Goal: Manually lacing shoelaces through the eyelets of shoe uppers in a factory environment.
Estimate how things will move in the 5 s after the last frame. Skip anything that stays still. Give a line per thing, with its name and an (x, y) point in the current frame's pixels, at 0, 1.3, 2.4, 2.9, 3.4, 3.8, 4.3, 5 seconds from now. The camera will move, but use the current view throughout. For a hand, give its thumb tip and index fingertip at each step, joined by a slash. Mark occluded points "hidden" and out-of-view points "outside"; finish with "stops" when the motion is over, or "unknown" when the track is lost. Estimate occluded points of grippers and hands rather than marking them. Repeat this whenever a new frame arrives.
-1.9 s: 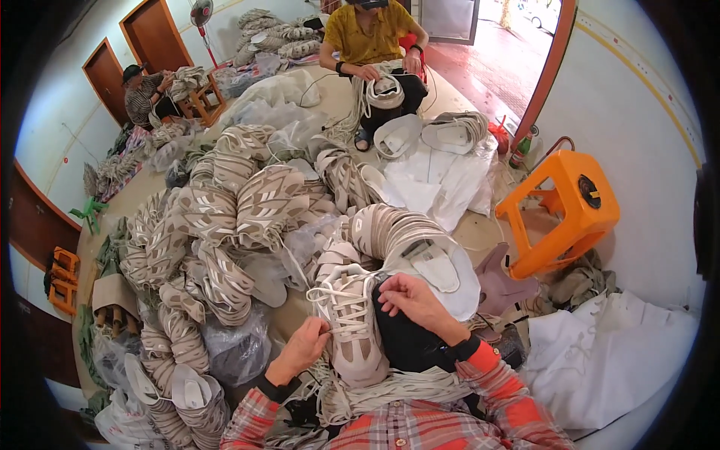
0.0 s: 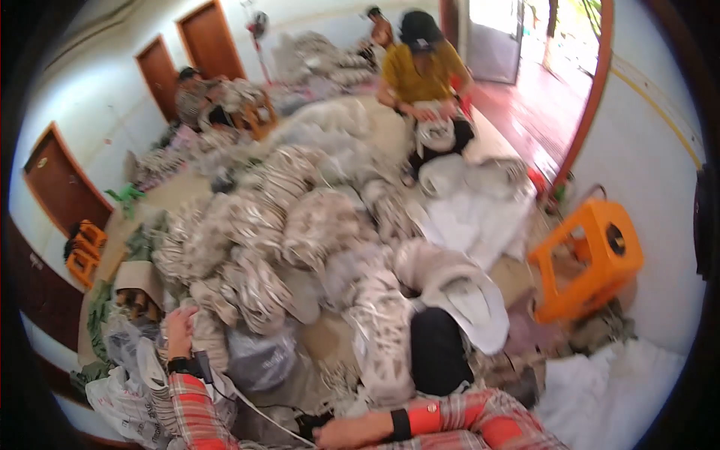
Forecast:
beige shoe upper: (385, 346) (373, 339) (387, 359) (384, 358) (375, 361) (387, 359) (385, 364) (380, 362)
off-white shoelace: (261, 413) (370, 337) (395, 332) (396, 340) (389, 349) (383, 336) stops
left hand: (182, 326)/(183, 327) (366, 353)/(361, 364) (380, 363)/(376, 355) (370, 355)/(365, 361) (361, 359)/(360, 340) (362, 351)/(367, 337) (383, 346)/(380, 339) (384, 339)/(385, 346)
right hand: outside/(319, 445) (386, 356)/(371, 349) (483, 278)/(477, 279) (532, 280)/(529, 277) (573, 289)/(571, 285) (399, 332)/(399, 328) (403, 351)/(404, 345) (397, 352)/(391, 336)

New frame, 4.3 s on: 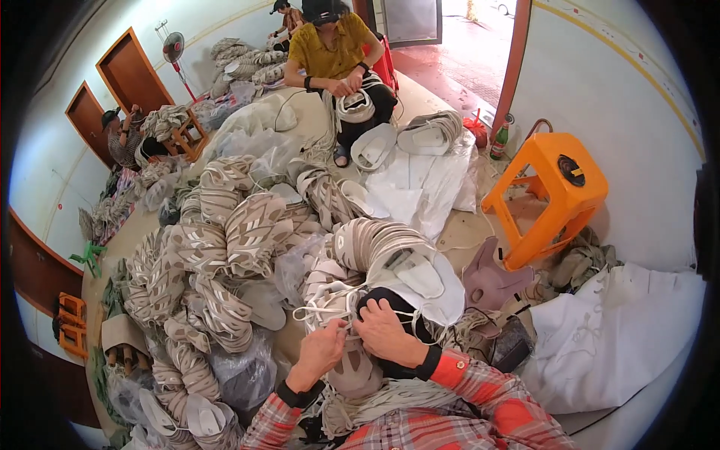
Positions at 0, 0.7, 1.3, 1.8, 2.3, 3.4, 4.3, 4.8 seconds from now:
off-white shoelace: (344, 319) (341, 317) (337, 324) (335, 324) (331, 330) (338, 318) stops
left hand: (342, 332)/(340, 325) (345, 324)/(348, 330) (313, 325)/(311, 317) (289, 327)/(293, 327) (55, 339)/(54, 332) (322, 330)/(316, 326) (325, 331)/(319, 338) (325, 333)/(319, 327)
right hand: (366, 333)/(365, 326) (361, 334)/(350, 320) (371, 336)/(362, 328) (375, 339)/(377, 331) (348, 320)/(352, 323) (339, 334)/(328, 327) (336, 329)/(333, 321) (353, 284)/(352, 279)

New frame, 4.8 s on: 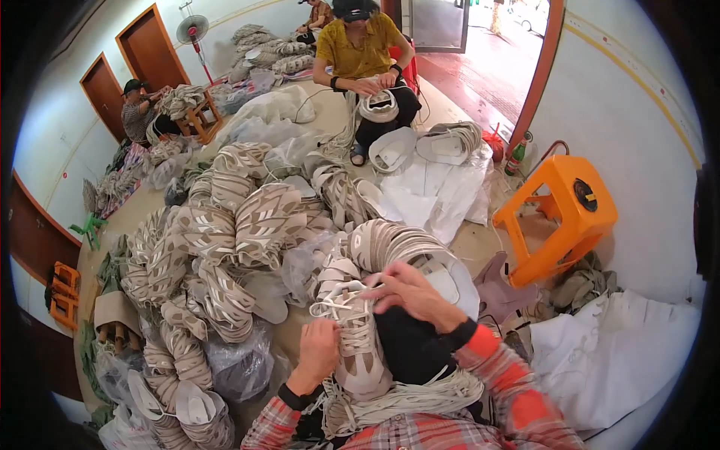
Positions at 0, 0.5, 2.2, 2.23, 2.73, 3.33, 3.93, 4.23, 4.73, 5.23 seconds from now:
left hand: (340, 332)/(335, 326) (327, 343)/(332, 345) (335, 328)/(333, 323) (337, 328)/(334, 323) (341, 326)/(335, 326) (346, 327)/(341, 325) (342, 324)/(338, 321) (347, 323)/(346, 319) (344, 317)/(341, 308) (330, 340)/(333, 342)
right hand: (378, 286)/(377, 281) (550, 247)/(548, 244) (381, 314)/(377, 310) (380, 316)/(375, 312) (376, 321)/(373, 319) (377, 321)/(374, 319) (378, 322)/(373, 320) (372, 321)/(370, 318) (359, 320)/(363, 308) (504, 287)/(506, 279)

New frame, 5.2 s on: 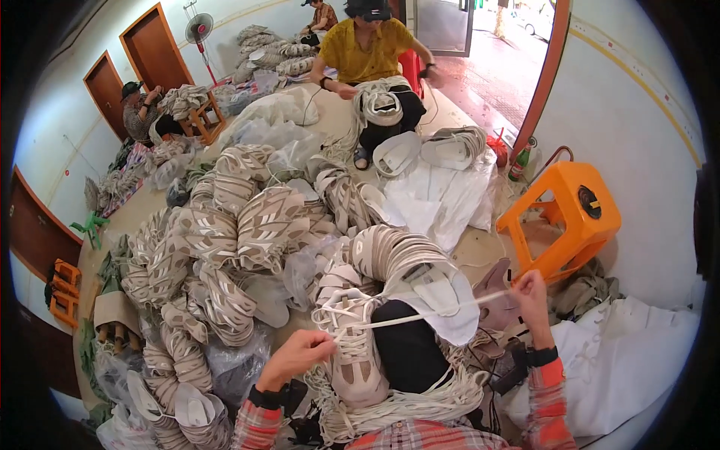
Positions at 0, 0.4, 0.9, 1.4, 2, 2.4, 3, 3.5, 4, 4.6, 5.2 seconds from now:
beige shoe upper: (356, 352) (355, 353) (371, 351) (370, 351) (361, 354) (362, 352) (362, 355) (362, 353) (362, 347) (355, 339) (361, 350)
off-white shoelace: (360, 326) (346, 327) (382, 325) (376, 336) (361, 324) (362, 325) (366, 331) (361, 324) (356, 320) (280, 368) (346, 322)
left hand: (334, 346)/(336, 348) (323, 360)/(324, 365) (338, 325)/(342, 310) (365, 329)/(366, 325) (355, 327)/(353, 320) (356, 325)/(366, 323) (361, 318)/(362, 318) (338, 321)/(341, 311) (177, 279)/(178, 273) (207, 299)/(212, 295) (333, 321)/(328, 322)
right hand: (511, 296)/(513, 288) (370, 334)/(382, 341) (572, 278)/(573, 278) (453, 301)/(452, 292) (374, 329)/(375, 326) (375, 329)/(374, 325) (379, 333)/(380, 325) (371, 333)/(379, 323) (386, 348)/(391, 342) (324, 386)/(323, 378) (351, 316)/(351, 313)

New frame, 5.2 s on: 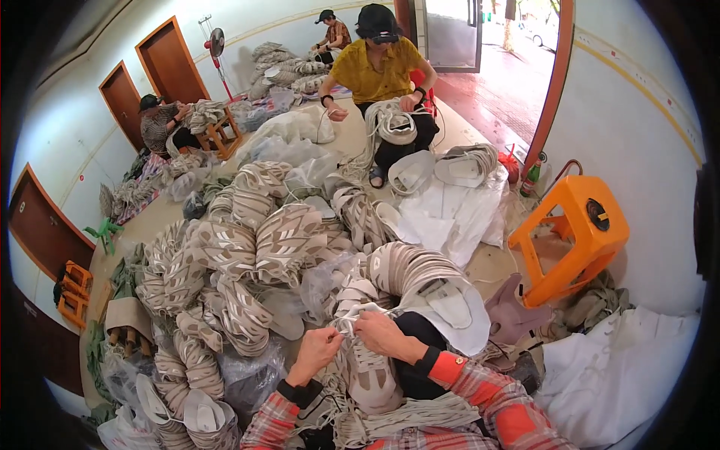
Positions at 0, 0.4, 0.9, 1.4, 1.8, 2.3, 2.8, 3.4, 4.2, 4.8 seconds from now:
off-white shoelace: (356, 337) (356, 337) (367, 332) (377, 326) (384, 323) (426, 319) (410, 354) (370, 337) stops
left hand: (343, 337)/(338, 338) (344, 338)/(340, 345) (318, 345)/(323, 351) (337, 351)/(345, 340) (343, 336)/(349, 327) (394, 335)/(395, 329) (398, 358)/(400, 353) (366, 329)/(365, 325) (372, 328)/(372, 326) (355, 319)/(361, 308)
right hand: (360, 332)/(360, 330) (354, 335)/(353, 333) (419, 295)/(419, 290) (499, 262)/(495, 258) (547, 242)/(545, 242) (566, 260)/(562, 260) (466, 295)/(463, 289) (385, 327)/(386, 325) (388, 325)/(387, 315) (391, 343)/(394, 339)

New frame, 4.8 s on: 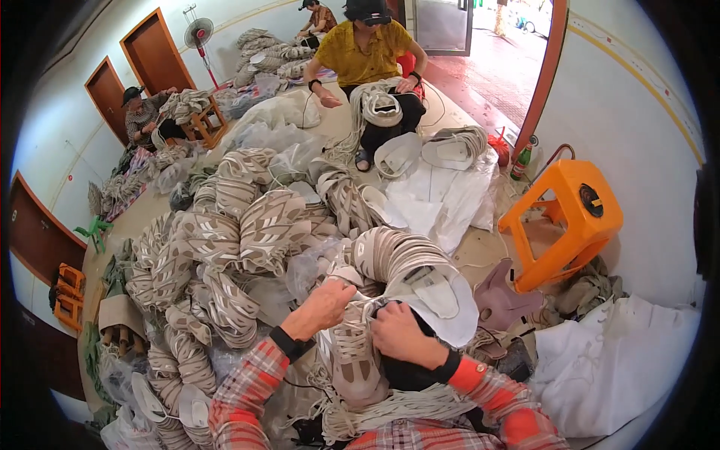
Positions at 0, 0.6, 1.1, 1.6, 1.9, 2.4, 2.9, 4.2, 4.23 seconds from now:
beige shoe upper: (354, 353) (350, 352) (352, 354) (355, 357) (347, 360) (341, 357) (338, 350) hidden hidden
off-white shoelace: (353, 326) (346, 326) (354, 326) (354, 323) (346, 333) (338, 333) (340, 328) hidden hidden
nested stack of beige shoe uppers: (407, 261) (407, 261) (407, 261) (407, 261) (407, 261) (389, 264) (378, 254) (417, 257) (407, 260)
left hand: (338, 308)/(344, 296) (262, 286)/(267, 279) (353, 300)/(351, 294) (342, 284)/(344, 284) (325, 313)/(328, 310) (329, 311)/(310, 299) (319, 308)/(310, 309) (340, 312)/(341, 309) (340, 317)/(341, 316)
right hand: (376, 332)/(379, 328) (383, 347)/(388, 342) (366, 336)/(364, 331) (351, 276)/(350, 276) (373, 318)/(369, 311) (435, 287)/(437, 273) (404, 261)/(408, 253) (456, 284)/(445, 272) (445, 287)/(435, 274)

